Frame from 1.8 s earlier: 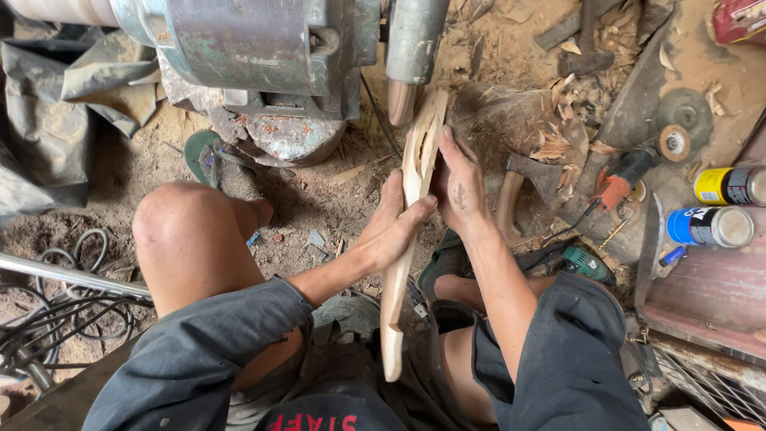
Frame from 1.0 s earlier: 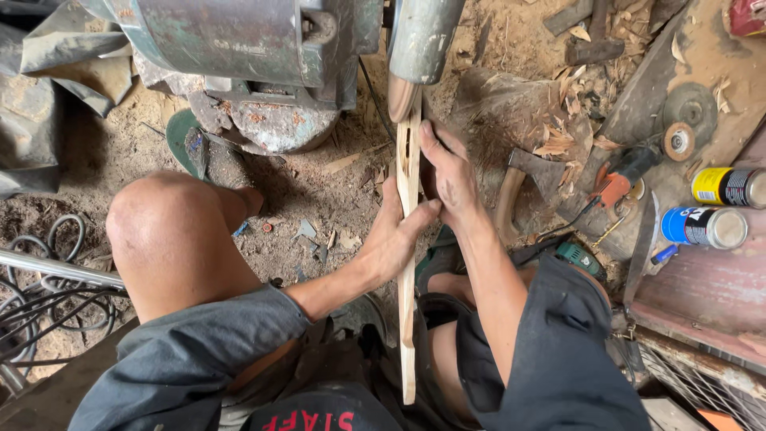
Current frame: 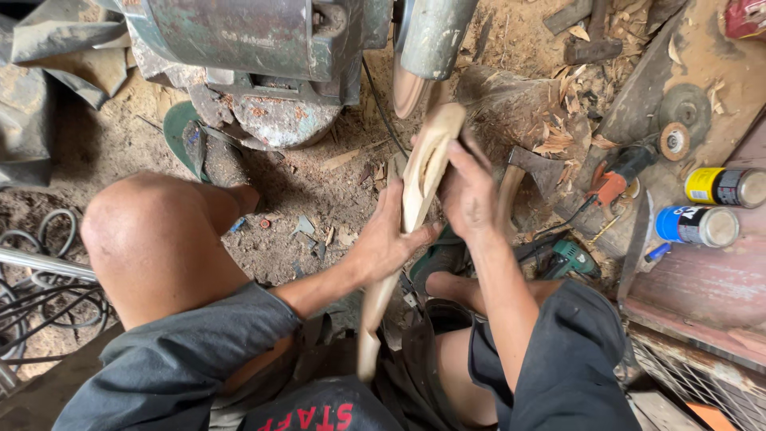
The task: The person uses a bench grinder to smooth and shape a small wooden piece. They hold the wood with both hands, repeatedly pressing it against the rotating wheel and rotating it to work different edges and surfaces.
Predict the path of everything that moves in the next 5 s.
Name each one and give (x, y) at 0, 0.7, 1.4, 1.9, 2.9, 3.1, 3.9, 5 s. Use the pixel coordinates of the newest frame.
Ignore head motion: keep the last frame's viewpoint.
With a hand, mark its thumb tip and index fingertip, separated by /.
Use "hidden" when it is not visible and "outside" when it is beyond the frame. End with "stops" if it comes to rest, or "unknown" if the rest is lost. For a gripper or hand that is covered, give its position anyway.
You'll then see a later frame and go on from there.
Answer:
carved wooden knife sheath: (409, 221) (419, 165) (410, 171) (408, 172) (420, 154) (419, 154) (410, 161) (403, 170)
left hand: (434, 233)/(404, 182) (419, 218)/(402, 152) (406, 220)/(406, 166) (398, 224)/(405, 173) (419, 204)/(406, 153) (418, 201)/(403, 147) (407, 209)/(396, 159) (401, 217)/(390, 170)
right hand: (449, 145)/(443, 108) (456, 145)/(438, 109) (427, 145)/(425, 109) (423, 149)/(422, 111) (442, 126)/(441, 88) (440, 116)/(437, 82) (428, 130)/(425, 102) (423, 142)/(419, 112)

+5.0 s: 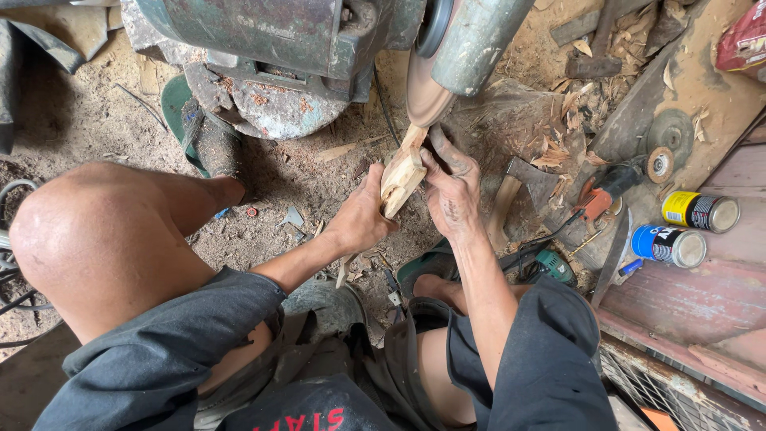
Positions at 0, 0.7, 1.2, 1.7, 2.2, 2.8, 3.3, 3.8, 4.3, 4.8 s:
carved wooden knife sheath: (402, 180) (419, 172) (413, 165) (407, 167) (403, 170) (401, 173) (455, 175) (441, 183) (438, 174) (477, 172)
left hand: (394, 225)/(387, 177) (407, 220)/(397, 167) (404, 212)/(398, 161) (397, 215)/(391, 167) (388, 219)/(388, 176) (385, 223)/(382, 180) (412, 232)/(413, 216) (435, 179)/(462, 203) (435, 204)/(436, 193) (436, 267)/(449, 251)
right hand: (426, 155)/(425, 123) (446, 143)/(442, 111) (439, 130)/(435, 103) (433, 137)/(431, 113) (426, 144)/(426, 118) (424, 154)/(424, 128) (504, 130)/(500, 114) (467, 124)/(444, 119) (480, 123)/(432, 125) (498, 136)/(488, 122)

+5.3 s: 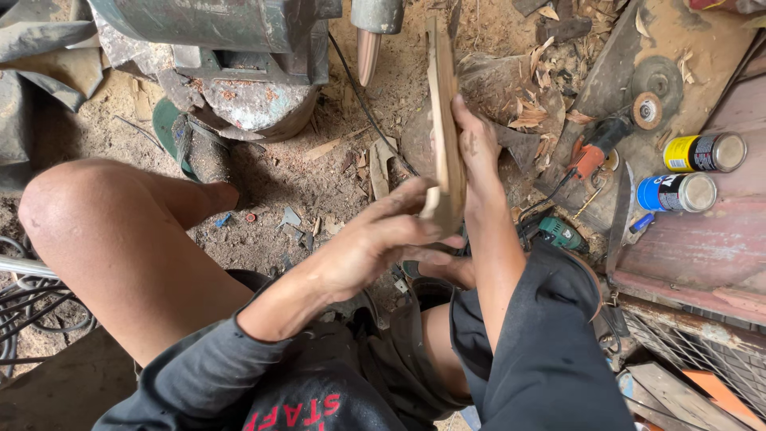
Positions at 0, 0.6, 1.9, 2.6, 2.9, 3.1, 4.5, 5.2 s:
carved wooden knife sheath: (444, 132) (466, 115) (447, 106) (409, 103) (377, 94) (373, 102) (377, 87) (377, 86)
left hand: (432, 226)/(455, 191) (417, 258)/(421, 228) (407, 224)/(417, 217) (398, 174)/(412, 164) (367, 127)/(378, 117) (362, 112)/(375, 101) (329, 83)/(363, 82) (325, 88)/(360, 86)
right hand: (461, 103)/(439, 117) (503, 76)/(473, 84) (496, 83)/(441, 78) (418, 40)/(395, 60) (391, 20)/(374, 26) (388, 10)/(372, 14) outside (381, 1)/(364, 3)

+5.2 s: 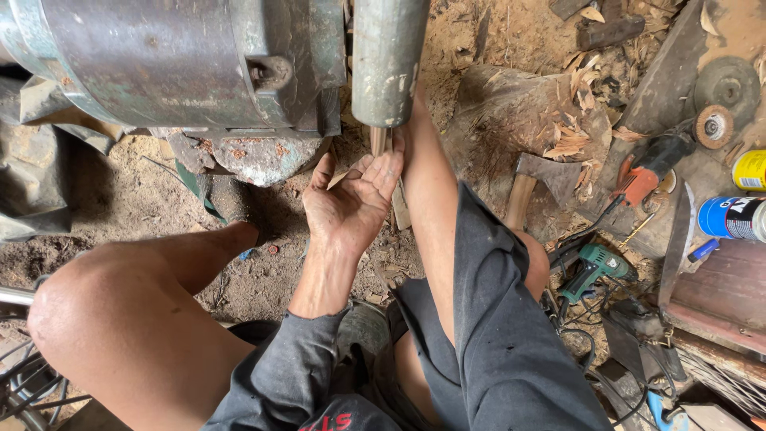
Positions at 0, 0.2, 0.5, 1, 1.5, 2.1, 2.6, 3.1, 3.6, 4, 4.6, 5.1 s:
carved wooden knife sheath: (388, 140) (386, 141) (384, 141) (378, 156) (451, 164) (408, 166) (390, 159) (385, 175) (450, 288) (409, 266) (393, 264) (396, 272)
left hand: (329, 156)/(367, 153) (334, 159)/(375, 158) (372, 178)/(384, 169) (373, 242)/(384, 217) (432, 324)/(419, 262) (440, 265)/(418, 225) (404, 198)/(393, 175) (404, 255)/(396, 234) (497, 407)/(460, 355) (432, 332)/(396, 272) (416, 347)/(392, 286) (417, 358)/(401, 310)
right hand: (390, 38)/(371, 42) (390, 48)/(371, 50) (390, 52)/(374, 53) (386, 90)/(388, 67) (490, 102)/(430, 85) (445, 134)/(417, 90) (409, 43)/(382, 60) (393, 81)/(387, 82) (457, 315)/(455, 194) (439, 171)/(401, 163) (402, 147)/(399, 119) (407, 165)/(401, 141)

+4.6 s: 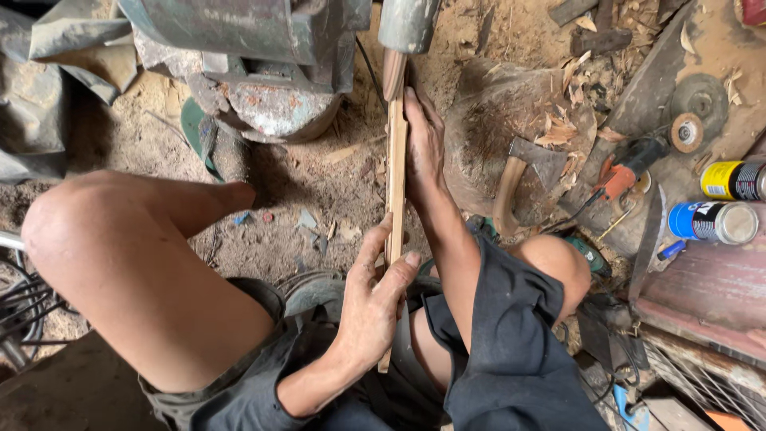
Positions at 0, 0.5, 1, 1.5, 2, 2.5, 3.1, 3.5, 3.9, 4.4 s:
carved wooden knife sheath: (395, 204) (397, 210) (405, 207) (407, 170) (401, 196) (441, 248) (435, 234) (397, 158) (398, 159) (398, 198)
left hand: (413, 260)/(394, 215) (413, 274)/(400, 241) (394, 241)/(407, 222) (396, 181)/(407, 161) (388, 228)/(401, 209) (422, 275)/(435, 242) (415, 266)/(426, 230) (387, 185)/(400, 159) (386, 183)/(400, 159) (384, 234)/(397, 208)
right hand: (414, 100)/(412, 82) (417, 115)/(412, 100) (418, 95)/(421, 67) (431, 59)/(422, 79) (424, 78)/(423, 65) (460, 133)/(420, 130) (455, 122)/(410, 129) (422, 57)/(400, 60) (424, 63)/(400, 65) (424, 100)/(412, 79)

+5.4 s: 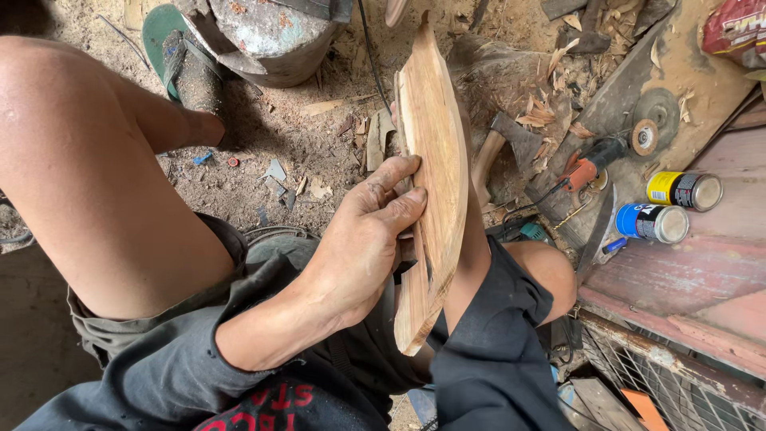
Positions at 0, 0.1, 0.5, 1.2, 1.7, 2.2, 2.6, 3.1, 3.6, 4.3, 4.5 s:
carved wooden knife sheath: (434, 180) (431, 182) (423, 161) (395, 107) (387, 135) (432, 152) (450, 162) (435, 171) (429, 148) (395, 81) (394, 70)
left hand: (420, 191)/(428, 160) (417, 192)/(423, 163) (401, 184)/(410, 155) (384, 131)/(398, 109) (371, 176)/(385, 151) (391, 239)/(395, 200) (419, 237)/(406, 196) (424, 200)/(422, 169) (411, 184)/(411, 154) (382, 109)/(394, 92) (383, 89)/(397, 74)
right hand: (465, 78)/(413, 66) (464, 78)/(409, 68) (452, 59)/(401, 60) (434, 16)/(395, 30) (427, 50)/(396, 43) (479, 104)/(424, 81) (486, 119)/(441, 87) (448, 113)/(408, 111) (466, 96)/(410, 94) (426, 12)/(408, 14) (423, 0)/(397, 16)

